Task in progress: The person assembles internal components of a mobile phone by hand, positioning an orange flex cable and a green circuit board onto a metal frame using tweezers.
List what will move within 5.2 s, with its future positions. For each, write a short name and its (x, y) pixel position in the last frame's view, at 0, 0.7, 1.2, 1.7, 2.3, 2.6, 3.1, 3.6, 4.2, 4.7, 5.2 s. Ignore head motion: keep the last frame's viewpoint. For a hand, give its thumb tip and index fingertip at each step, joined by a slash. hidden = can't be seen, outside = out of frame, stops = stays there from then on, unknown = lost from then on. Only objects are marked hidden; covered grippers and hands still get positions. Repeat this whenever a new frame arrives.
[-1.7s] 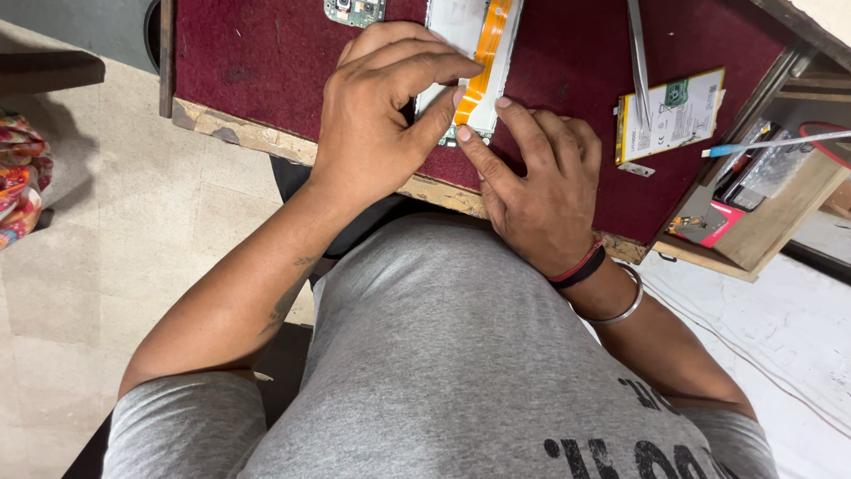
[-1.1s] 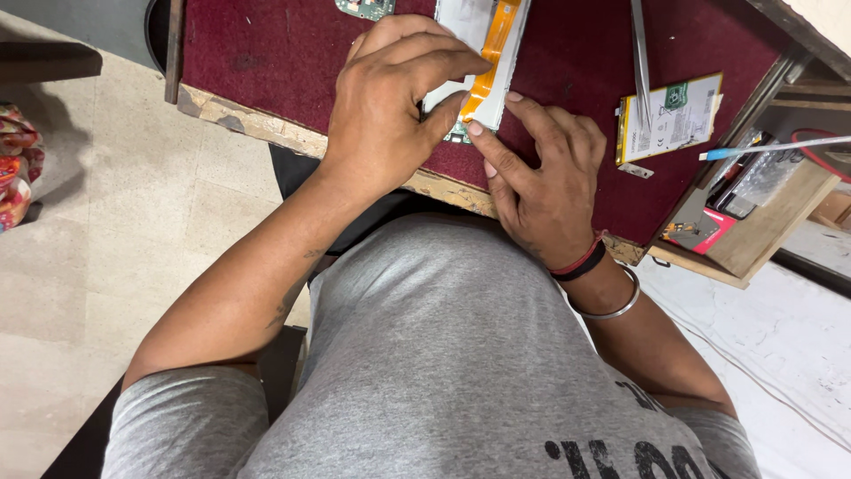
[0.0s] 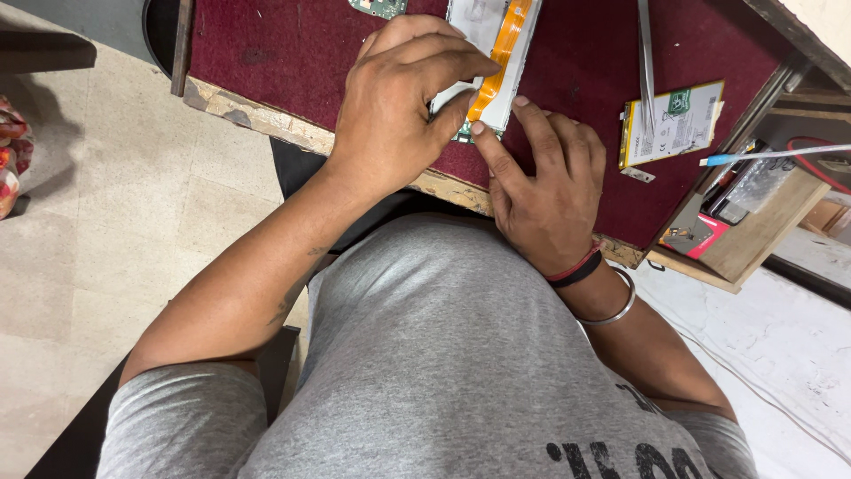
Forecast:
small narrow green circuit board: (465, 132) (467, 130) (468, 130) (468, 130) (467, 129) (468, 128) (486, 130) (466, 137) stops
left hand: (475, 94)/(491, 66) (473, 94)/(490, 64) (478, 97)/(492, 66) (477, 97)/(492, 70) (476, 99)/(490, 65) (470, 100)/(488, 65) (469, 98)/(490, 66) (480, 93)/(496, 72) (482, 123)/(505, 64) (491, 121)/(524, 59) (496, 100)/(504, 62)
right hand: (498, 158)/(475, 124) (498, 159)/(477, 124) (499, 157)/(476, 123) (497, 158)/(477, 124) (497, 158)/(477, 122) (496, 164)/(476, 126) (484, 167)/(470, 130) (493, 166)/(478, 133) (517, 163)/(508, 133) (530, 165)/(521, 133) (534, 168)/(532, 140)

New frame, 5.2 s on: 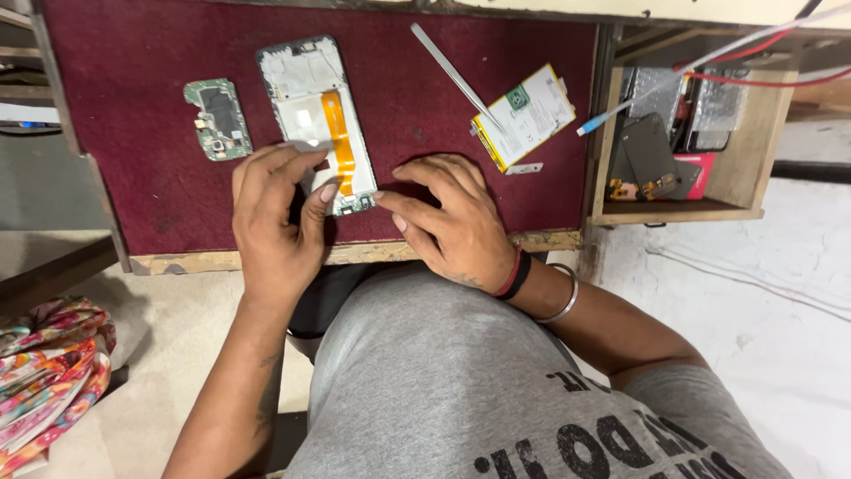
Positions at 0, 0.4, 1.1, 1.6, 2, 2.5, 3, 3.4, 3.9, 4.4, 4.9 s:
tiny black phone component: hidden hidden (382, 163) (300, 224) (305, 221) (308, 221) (308, 220) (310, 219) hidden hidden hidden
left hand: (334, 181)/(319, 154) (297, 183)/(287, 168) (263, 193)/(255, 177) (283, 203)/(274, 186) (286, 204)/(278, 185) (285, 205)/(280, 186) (284, 204)/(276, 187) (280, 203)/(270, 184) (314, 224)/(292, 183) (310, 219)/(296, 190) (317, 216)/(300, 192)
right hand: (399, 217)/(379, 198) (477, 71)/(467, 44) (392, 171)/(394, 154) (303, 222)/(304, 213) (310, 218)/(309, 207) (314, 214)/(316, 207) (313, 215)/(317, 206) (316, 218)/(315, 207) (321, 220)/(317, 210) (375, 225)/(353, 206) (379, 219)/(362, 201)

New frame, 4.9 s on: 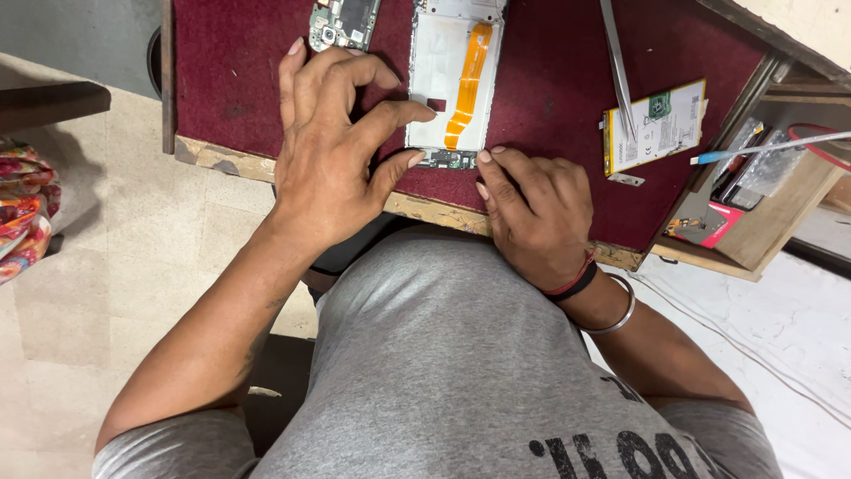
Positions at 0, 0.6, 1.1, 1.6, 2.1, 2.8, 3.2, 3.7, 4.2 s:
small narrow green circuit board: (449, 158) (454, 154) (461, 151) (465, 151) (473, 154) (477, 154) (480, 153) stops
left hand: (425, 156)/(421, 122) (426, 150)/(430, 117) (402, 146)/(439, 143) (397, 141)/(448, 149) (418, 150)/(462, 151) (421, 146)/(464, 147) (420, 149)/(470, 147) (454, 166)/(471, 138) (454, 167)/(462, 145)
right hand: (484, 179)/(482, 155) (490, 188)/(484, 149) (486, 175)/(485, 147) (486, 174)/(482, 144) (490, 174)/(483, 145) (489, 176)/(485, 144) (495, 172)/(491, 143) (500, 171)/(502, 141) (499, 172)/(505, 140)

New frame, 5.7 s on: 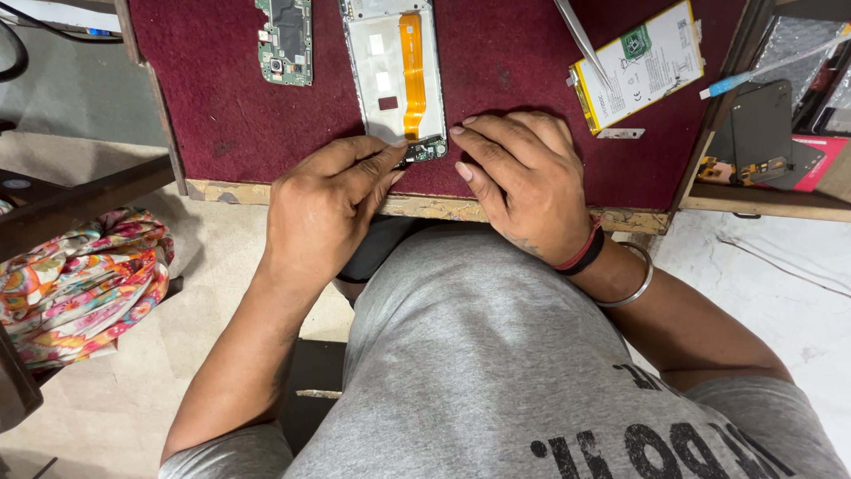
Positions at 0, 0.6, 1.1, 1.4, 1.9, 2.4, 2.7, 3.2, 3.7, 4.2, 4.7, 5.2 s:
small narrow green circuit board: (424, 150) (424, 151) (424, 152) (424, 153) (422, 154) (424, 153) (423, 153) (419, 153) (412, 156) (402, 158) (390, 150) (386, 145)
left hand: (399, 177)/(402, 145) (403, 177)/(404, 147) (404, 179)/(406, 146) (404, 178)/(406, 148) (405, 180)/(406, 151) (406, 178)/(407, 153) (408, 178)/(407, 152) (402, 175)/(406, 149) (389, 171)/(406, 146) (399, 175)/(398, 146) (389, 189)/(375, 155) (392, 194)/(375, 156)
right hand: (457, 162)/(455, 132) (456, 163)/(455, 133) (456, 163)/(455, 134) (456, 165)/(457, 135) (458, 165)/(456, 137) (456, 164)/(455, 137) (456, 166)/(454, 138) (453, 173)/(442, 146) stops

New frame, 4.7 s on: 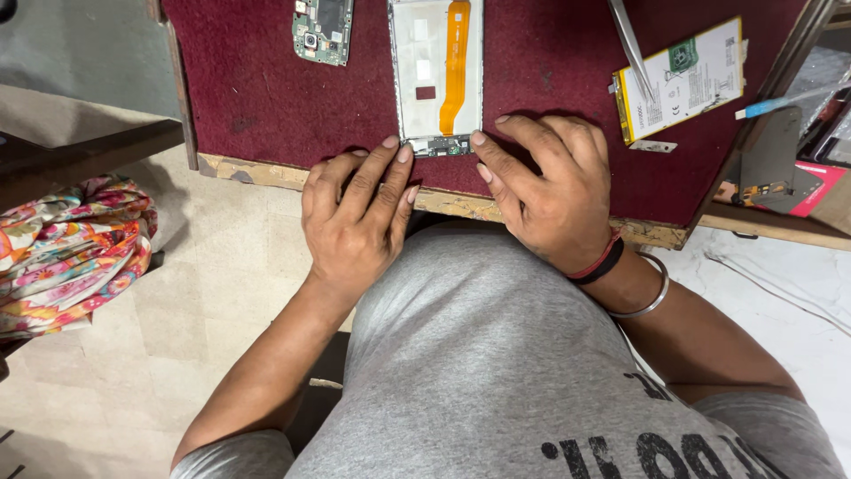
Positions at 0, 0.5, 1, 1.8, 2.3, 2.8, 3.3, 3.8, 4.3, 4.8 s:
small narrow green circuit board: (445, 146) (443, 145) (443, 149) (446, 148) (444, 147) (463, 153) stops
left hand: (415, 182)/(406, 146) (417, 188)/(404, 147) (414, 182)/(407, 146) (424, 185)/(427, 144) (421, 182)/(423, 143) (421, 186)/(414, 140) (403, 194)/(403, 161) (464, 154)/(461, 101) (458, 108)/(471, 61) (468, 104)/(467, 41)
right hand: (477, 168)/(474, 140) (478, 168)/(473, 140) (478, 171)/(475, 143) (474, 181)/(465, 150) (463, 184)/(462, 135) (483, 180)/(506, 142) (520, 173)/(535, 154) (506, 175)/(518, 151) stops

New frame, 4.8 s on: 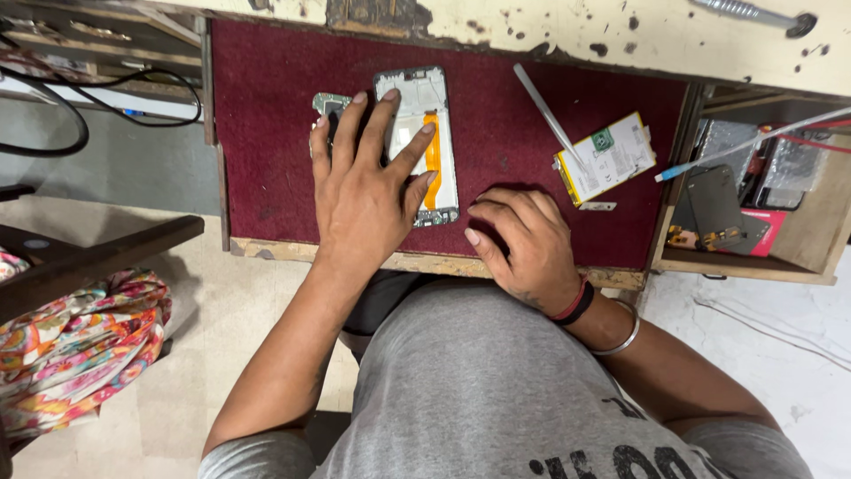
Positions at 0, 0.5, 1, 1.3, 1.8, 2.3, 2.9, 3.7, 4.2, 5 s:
left hand: (433, 175)/(428, 131) (435, 179)/(420, 115) (413, 209)/(401, 164) (417, 215)/(407, 194) (416, 216)/(406, 206) (418, 220)/(418, 199) (418, 216)/(420, 195) (418, 213)/(420, 179) stops
right hand: (467, 230)/(475, 210) (467, 225)/(478, 204) (450, 172)/(455, 142) (426, 126)/(431, 109) (414, 137)/(425, 129) (407, 135)/(415, 124) (413, 130)/(419, 124) (414, 126)/(422, 121) (414, 124)/(427, 120) (418, 119)/(424, 117)

